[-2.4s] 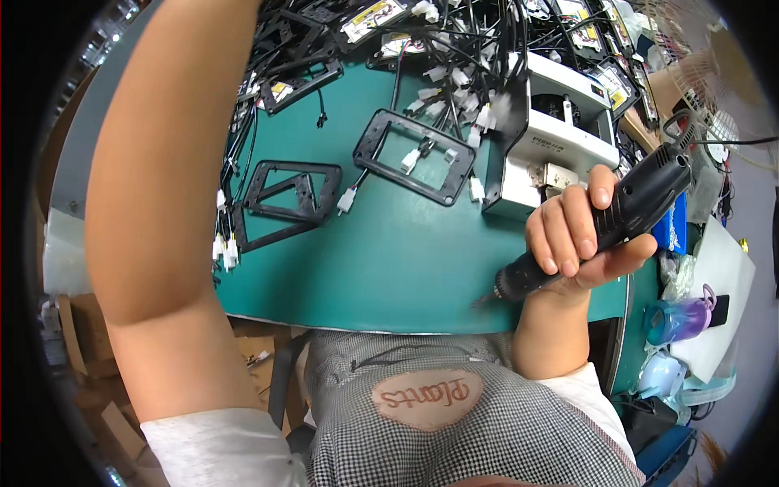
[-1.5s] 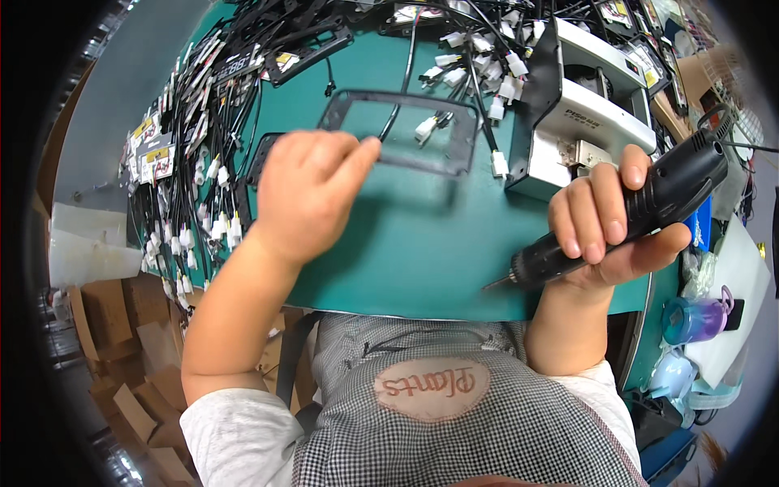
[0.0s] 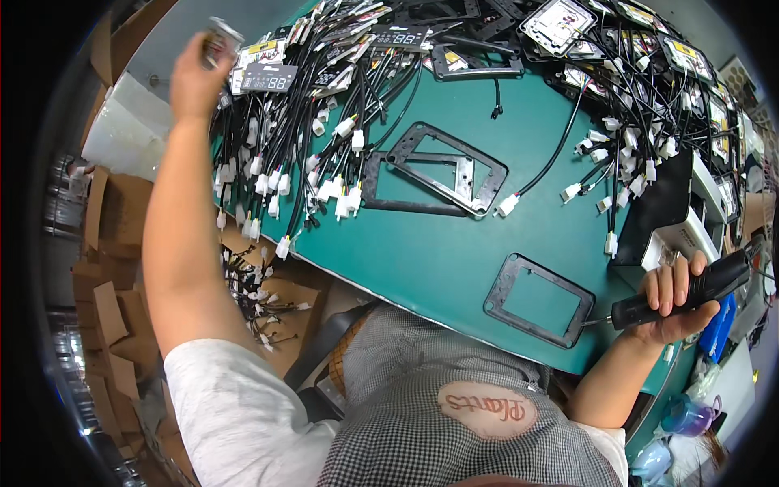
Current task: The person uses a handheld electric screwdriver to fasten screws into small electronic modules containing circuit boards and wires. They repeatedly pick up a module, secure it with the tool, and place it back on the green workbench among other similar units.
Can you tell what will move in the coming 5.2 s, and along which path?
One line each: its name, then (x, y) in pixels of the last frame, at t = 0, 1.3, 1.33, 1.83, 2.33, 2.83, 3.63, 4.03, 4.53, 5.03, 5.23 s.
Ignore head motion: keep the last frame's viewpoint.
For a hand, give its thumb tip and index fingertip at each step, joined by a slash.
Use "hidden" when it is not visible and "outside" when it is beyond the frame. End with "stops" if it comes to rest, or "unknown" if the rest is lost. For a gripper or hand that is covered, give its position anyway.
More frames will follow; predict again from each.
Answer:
black electric screwdriver: (682, 292) (686, 298) (687, 299) (727, 333) (715, 316) (687, 324) (708, 342) (726, 320) (679, 364) (671, 368) (675, 355)
black plastic bezel frame: (539, 301) (548, 302) (548, 302) (566, 307) stops
white circuit module with cables: (222, 43) (548, 301) (546, 300) (565, 305) stops
left hand: (231, 56)/(214, 38) (526, 316)/(551, 298) (525, 316)/(551, 297) (542, 322)/(567, 303) stops
right hand: (713, 309)/(697, 266) (726, 314)/(714, 275) (727, 316)/(715, 276) (745, 375)/(754, 316) (749, 331)/(741, 285) (687, 334)/(691, 285) (714, 367)/(719, 311) (760, 334)/(754, 296) (685, 405)/(693, 331) (639, 386)/(657, 324) (663, 373)/(673, 322)

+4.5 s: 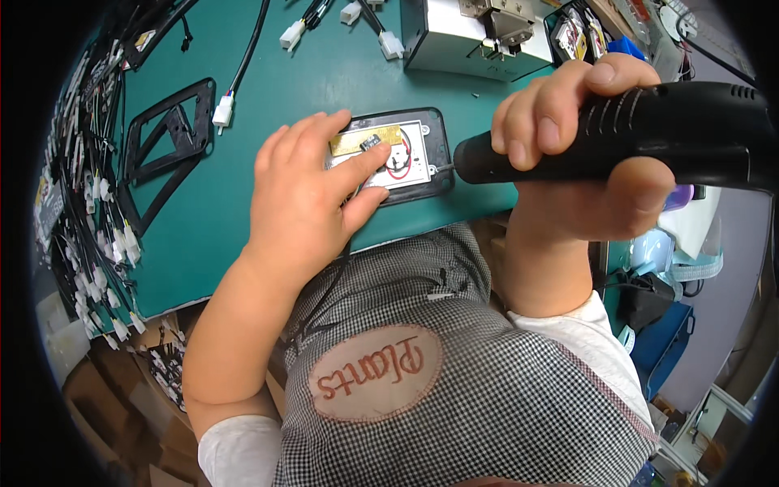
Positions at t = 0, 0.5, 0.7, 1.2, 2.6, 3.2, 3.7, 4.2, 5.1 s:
black electric screwdriver: (621, 136) (608, 153) (598, 121) (658, 41) (405, 134) (402, 135) (560, 48) (582, 33) (562, 26)
black plastic bezel frame: (389, 158) (388, 159) (389, 158) (388, 159) (369, 155) (373, 169) (347, 147) hidden hidden
white circuit module with cables: (382, 157) (382, 158) (382, 157) (380, 159) (355, 150) (351, 148) (347, 147) hidden hidden
left hand: (368, 192)/(380, 149) (371, 192)/(381, 152) (370, 192)/(380, 151) (369, 194)/(376, 151) (331, 197)/(334, 134) (357, 205)/(358, 127) (303, 187)/(308, 135) unknown
right hand: (684, 215)/(605, 62) (544, 232)/(510, 84) (593, 171)/(548, 67) unknown

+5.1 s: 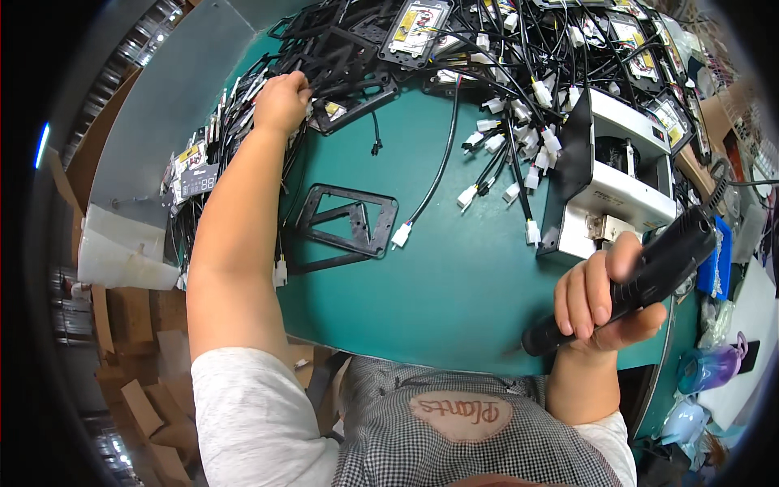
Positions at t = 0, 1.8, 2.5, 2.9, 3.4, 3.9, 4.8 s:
black electric screwdriver: (627, 282) (621, 276) (618, 270) (618, 272) (632, 263) (634, 271) (647, 274)
black plastic bezel frame: hidden (489, 303) (489, 303) (489, 303) (489, 303) (498, 298) (503, 297)
white circuit module with cables: (197, 181) (198, 181) (114, 151) (94, 207) (457, 303) (496, 301) (501, 300)
left hand: (307, 92)/(303, 90) (208, 173)/(205, 154) (123, 163)/(98, 150) (96, 230)/(76, 186) (434, 318)/(443, 279) (471, 323)/(491, 296) (471, 321)/(491, 298)
right hand: (670, 319)/(620, 264) (673, 280)/(634, 242) (671, 277)/(630, 236) (680, 273)/(636, 235) (689, 268)/(651, 224) (697, 282)/(660, 231) (715, 288)/(685, 236)

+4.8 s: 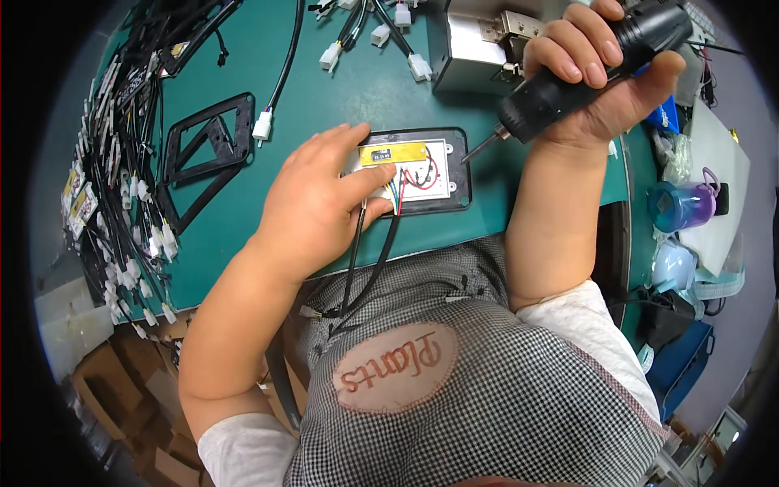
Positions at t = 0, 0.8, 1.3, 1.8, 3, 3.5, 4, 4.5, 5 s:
black electric screwdriver: (593, 71) (642, 44) (605, 95) (596, 93) (657, 61) (656, 61) (667, 94) (639, 68) (659, 158)
black plastic bezel frame: (410, 172) (419, 172) (422, 170) (419, 171) (420, 170) (421, 170) (419, 170) (421, 170) (439, 187)
white circuit module with cables: (403, 170) (411, 171) (413, 169) (410, 169) (412, 170) (412, 170) (410, 169) (412, 169) (440, 191)
left hand: (377, 210)/(388, 170) (386, 208)/(395, 168) (384, 206)/(394, 166) (388, 208)/(396, 170) (385, 207)/(393, 167) (385, 208)/(393, 167) (384, 206)/(393, 166) (383, 206)/(393, 166) (363, 211)/(403, 177)

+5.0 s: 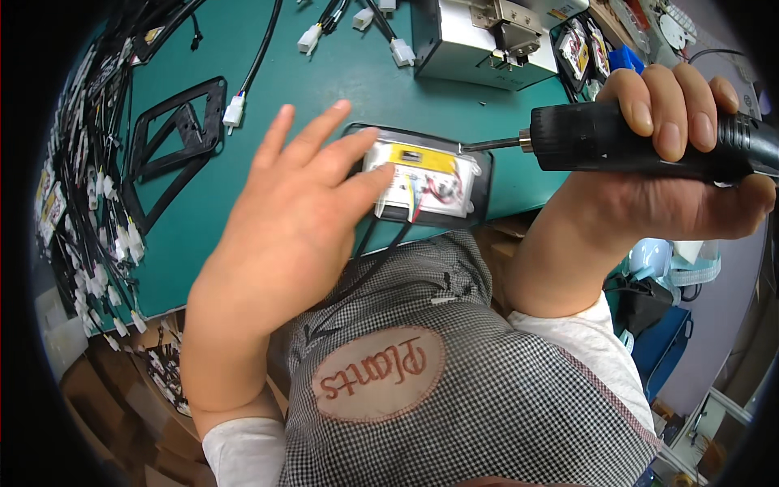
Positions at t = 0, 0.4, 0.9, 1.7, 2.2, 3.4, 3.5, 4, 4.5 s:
black electric screwdriver: (651, 140) (652, 169) (667, 207) (666, 220) (668, 225) (611, 175) (608, 174) (611, 188) (604, 216)
black plastic bezel frame: (420, 174) (444, 198) (444, 198) (444, 198) (444, 198) (422, 168) (422, 169) (422, 168) (416, 167)
white circuit module with cables: (421, 178) (453, 208) (453, 208) (453, 208) (453, 208) (413, 163) stops
left hand: (339, 201)/(382, 164) (439, 215)/(445, 181) (417, 160)/(431, 163) (498, 200)/(481, 220) (516, 241)/(504, 208) (410, 194)/(433, 161) stops
right hand: (761, 232)/(743, 114) (759, 259)/(754, 149) (752, 280)/(755, 186) (756, 266)/(755, 195) (744, 300)/(755, 201) (671, 235)/(629, 128) (670, 231)/(628, 127) (674, 255)/(634, 140) (619, 313)/(605, 154)

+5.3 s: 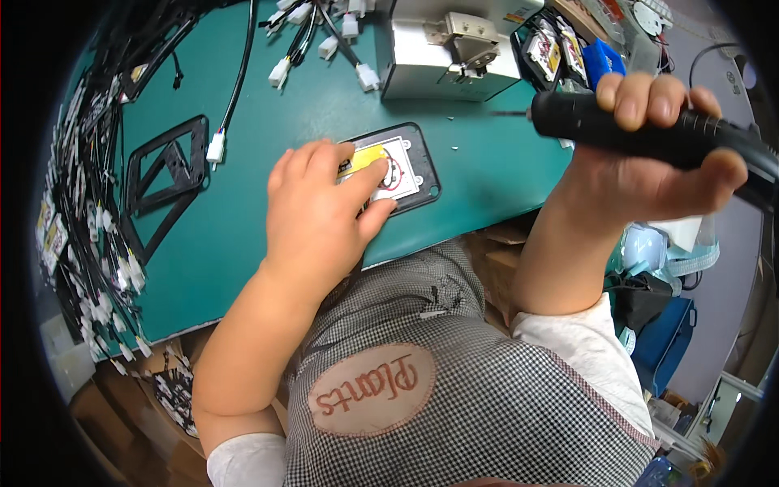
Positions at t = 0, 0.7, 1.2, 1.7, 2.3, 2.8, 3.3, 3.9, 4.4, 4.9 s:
black electric screwdriver: (657, 136) (612, 55) (442, 194) (317, 221) (298, 216) (334, 203) (470, 160) (483, 183) (405, 230) (297, 245)
black plastic bezel frame: (380, 173) (388, 171) (360, 183) (352, 182) (348, 182) (354, 185) (322, 192) (322, 192) (362, 179) (353, 177)
white circuit module with cables: (374, 173) (379, 171) (359, 181) (343, 178) (338, 178) (347, 180) (324, 190) (324, 190) (359, 175) (340, 170)
left hand: (380, 204)/(382, 166) (378, 209)/(384, 166) (319, 223)/(325, 172) (330, 223)/(327, 174) (333, 223)/(328, 175) (335, 222)/(334, 169) (311, 225)/(330, 197) (332, 240)/(337, 221) (331, 221)/(328, 181) (344, 219)/(334, 185)
right hand: (736, 214)/(696, 99) (718, 75)/outside (588, 330)/(429, 97) (369, 352)/(296, 134) (371, 380)/(268, 153) (449, 365)/(298, 132) (681, 309)/(562, 51) (679, 309)/(571, 83) (533, 369)/(368, 145) (318, 346)/(258, 185)

